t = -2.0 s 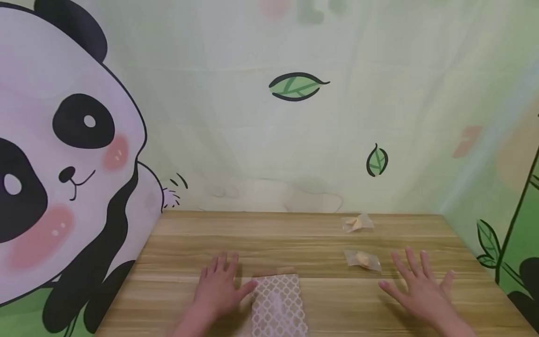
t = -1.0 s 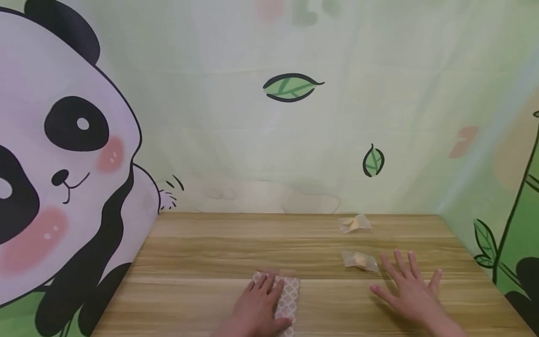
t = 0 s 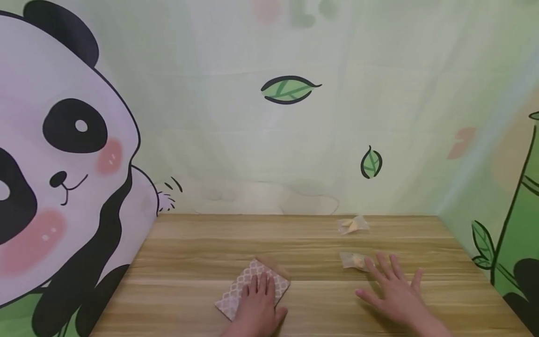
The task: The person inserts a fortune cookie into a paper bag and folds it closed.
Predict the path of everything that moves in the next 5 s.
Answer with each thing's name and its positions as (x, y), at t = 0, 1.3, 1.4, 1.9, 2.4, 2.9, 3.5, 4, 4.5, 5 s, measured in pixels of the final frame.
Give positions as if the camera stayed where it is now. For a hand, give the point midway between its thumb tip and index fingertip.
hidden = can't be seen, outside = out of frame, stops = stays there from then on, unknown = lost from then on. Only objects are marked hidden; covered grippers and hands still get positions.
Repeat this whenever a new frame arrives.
patterned brown paper bag: (251, 293) (261, 292) stops
right hand: (351, 266) (300, 267) (296, 268) (284, 276) (284, 278) (285, 280) (285, 280) (285, 279) (299, 270) (348, 244)

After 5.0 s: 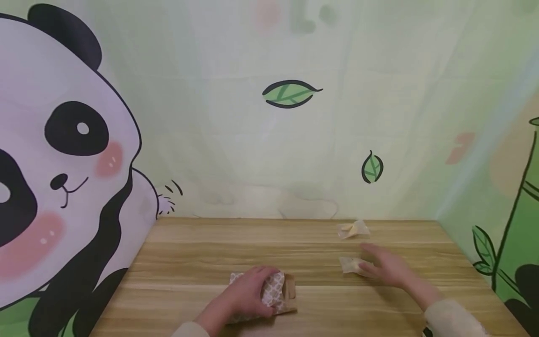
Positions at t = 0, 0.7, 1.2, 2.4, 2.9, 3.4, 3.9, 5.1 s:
wrapped fortune cookie: (356, 267) (353, 269) (330, 279) (287, 286) (284, 290) hidden hidden hidden
right hand: (349, 248) (344, 262) (326, 269) (289, 278) (285, 279) (282, 273) (294, 266) (339, 225)

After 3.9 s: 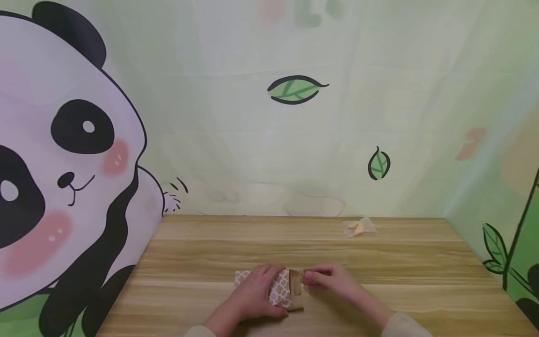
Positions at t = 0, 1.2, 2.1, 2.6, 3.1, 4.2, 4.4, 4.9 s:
wrapped fortune cookie: (360, 227) (353, 228) (346, 257) (344, 271) (347, 277) (305, 283) (300, 281) (298, 277)
right hand: (300, 264) (345, 223) (342, 256) (341, 261) (341, 261) (306, 270) (303, 268) (300, 267)

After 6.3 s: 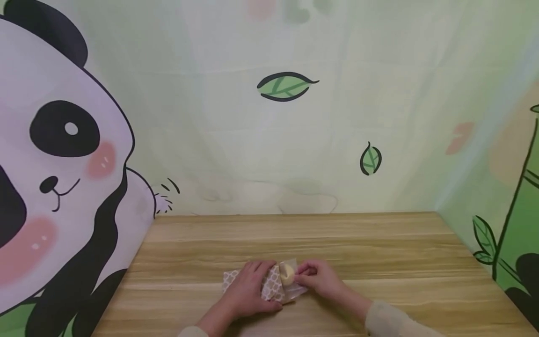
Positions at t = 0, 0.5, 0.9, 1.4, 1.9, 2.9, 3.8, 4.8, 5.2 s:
patterned brown paper bag: (258, 287) (256, 287) (255, 286) (255, 287) (259, 287) (261, 286) (262, 286) (270, 293) (275, 293)
left hand: (275, 274) (273, 274) (273, 273) (273, 275) (275, 273) (277, 275) (279, 273) (276, 252) (276, 249)
right hand: (290, 268) (292, 270) (289, 268) (288, 268) (280, 270) (283, 269) (292, 265) (293, 264) (295, 257)

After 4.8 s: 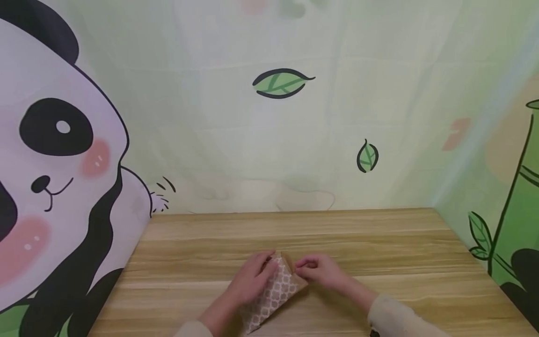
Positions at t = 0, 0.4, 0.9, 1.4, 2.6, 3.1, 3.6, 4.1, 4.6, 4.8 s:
patterned brown paper bag: (268, 291) (272, 291) (274, 291) (275, 287) (287, 287) (284, 271) (286, 272) (287, 275) (286, 281) (286, 281)
right hand: (290, 262) (293, 255) (291, 255) (298, 250) (298, 249) (299, 242) (301, 242) (294, 244) stops

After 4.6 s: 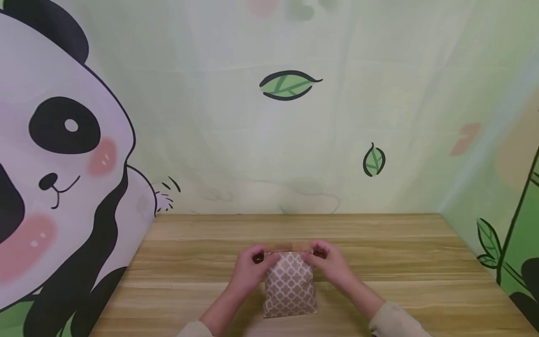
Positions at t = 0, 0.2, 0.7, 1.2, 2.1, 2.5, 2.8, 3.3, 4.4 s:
patterned brown paper bag: (290, 284) (290, 284) (292, 282) (291, 289) (291, 294) (293, 295) stops

